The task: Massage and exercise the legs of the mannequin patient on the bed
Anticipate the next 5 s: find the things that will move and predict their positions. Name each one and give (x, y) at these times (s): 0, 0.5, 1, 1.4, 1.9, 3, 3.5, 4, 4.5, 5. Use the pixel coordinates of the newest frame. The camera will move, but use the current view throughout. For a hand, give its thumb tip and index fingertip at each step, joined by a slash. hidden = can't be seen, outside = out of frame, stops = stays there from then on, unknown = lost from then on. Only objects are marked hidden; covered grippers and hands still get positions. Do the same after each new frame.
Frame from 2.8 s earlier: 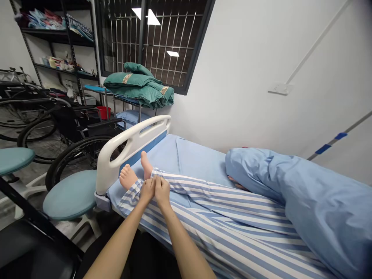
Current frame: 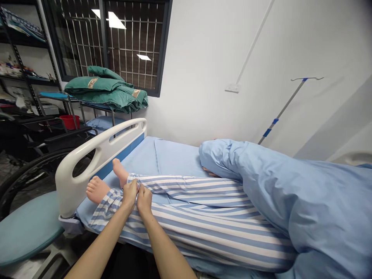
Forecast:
left hand: (137, 181)/(136, 189) (140, 187)/(143, 192) (141, 188)/(144, 193) (142, 187)/(144, 192) (145, 187)/(146, 195) (149, 189)/(151, 195) (152, 184)/(151, 191) (152, 188)/(154, 195) (153, 188)/(154, 196) (160, 183)/(159, 190)
right hand: (143, 185)/(136, 193) (143, 186)/(137, 194) (143, 186)/(139, 196) (146, 189)/(140, 196) (150, 186)/(144, 197) (152, 188)/(146, 197) (157, 186)/(151, 196) (156, 186)/(150, 196) (156, 191)/(152, 200) (164, 187)/(161, 199)

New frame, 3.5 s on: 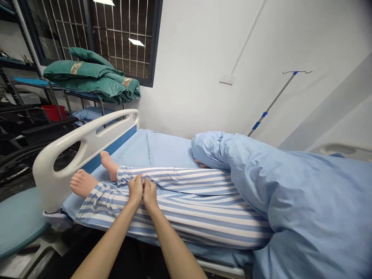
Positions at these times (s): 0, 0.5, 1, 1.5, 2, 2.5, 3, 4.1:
left hand: (141, 175)/(141, 183) (142, 180)/(144, 187) (142, 180)/(144, 188) (150, 175)/(149, 182) (149, 181)/(152, 186) (150, 185)/(151, 187) (153, 182)/(155, 188) (160, 183)/(162, 191)
right hand: (147, 178)/(140, 188) (145, 178)/(140, 188) (146, 182)/(141, 191) (154, 178)/(151, 190) (153, 179)/(149, 189) (154, 181)/(150, 191) (158, 182)/(151, 190) (163, 175)/(162, 187)

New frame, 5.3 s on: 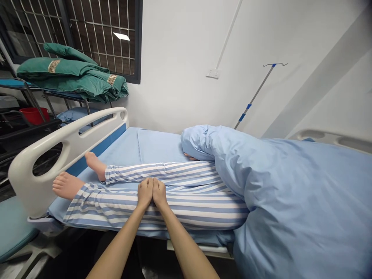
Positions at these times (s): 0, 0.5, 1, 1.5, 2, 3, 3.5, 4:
left hand: (151, 179)/(153, 187) (152, 181)/(154, 188) (154, 182)/(155, 189) (157, 179)/(158, 187) (160, 183)/(163, 188) (168, 178)/(170, 187) (170, 186)/(172, 189) (174, 188)/(175, 192)
right hand: (155, 179)/(151, 188) (156, 174)/(153, 185) (159, 181)/(154, 189) (161, 180)/(156, 189) (161, 178)/(159, 188) (174, 180)/(172, 191) (174, 181)/(172, 191) (182, 183)/(181, 194)

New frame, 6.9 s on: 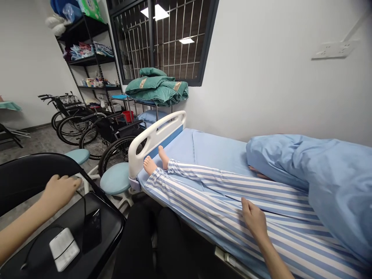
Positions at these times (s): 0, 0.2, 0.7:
black cable with yellow tag: (50, 210) (66, 184) (87, 193)

